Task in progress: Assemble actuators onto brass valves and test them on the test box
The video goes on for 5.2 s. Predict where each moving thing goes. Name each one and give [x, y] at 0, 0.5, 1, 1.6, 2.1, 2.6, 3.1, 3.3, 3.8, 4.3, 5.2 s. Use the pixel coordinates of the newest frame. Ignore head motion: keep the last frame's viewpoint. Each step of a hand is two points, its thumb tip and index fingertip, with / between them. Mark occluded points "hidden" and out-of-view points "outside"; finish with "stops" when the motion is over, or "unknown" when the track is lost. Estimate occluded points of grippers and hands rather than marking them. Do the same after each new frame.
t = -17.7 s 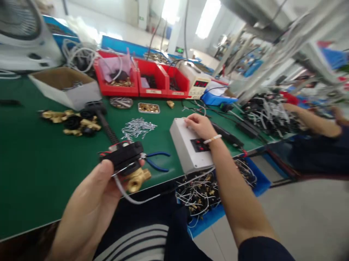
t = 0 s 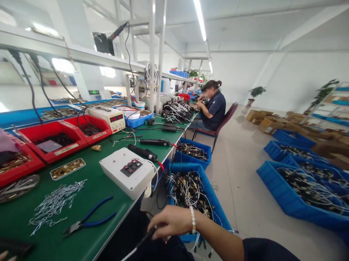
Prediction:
white test lead with black connector: [156, 181] [148, 185] [155, 195] [92, 220] [85, 231] [85, 223] outside stops
right hand: [152, 240]/[147, 236] [147, 185]/[149, 185] [133, 218]/[137, 218] [92, 220]/[82, 228] [88, 233]/[78, 236] [82, 227]/[79, 235] [143, 258]/[133, 256] [111, 149]/[112, 141] [100, 152]/[110, 158] [102, 150]/[112, 158] [104, 152]/[112, 158]

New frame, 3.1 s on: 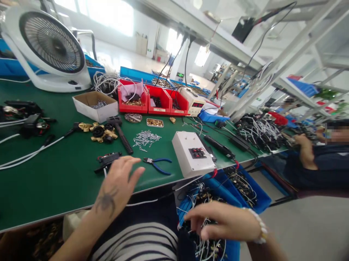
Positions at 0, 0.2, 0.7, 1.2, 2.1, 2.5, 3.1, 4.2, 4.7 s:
black actuator with white cable: [109, 160] [111, 160] [126, 157] [138, 178] [141, 188] [141, 188] [140, 186] hidden hidden
left hand: [141, 168]/[138, 164] [111, 153]/[106, 148] [134, 164]/[121, 147] [152, 204]/[132, 158] [155, 214]/[134, 169] [156, 214]/[136, 165] [155, 211]/[135, 163] unknown
right hand: [197, 232]/[183, 220] [203, 133]/[202, 126] [184, 129]/[185, 136] [184, 127]/[185, 138] [184, 130]/[185, 138] stops

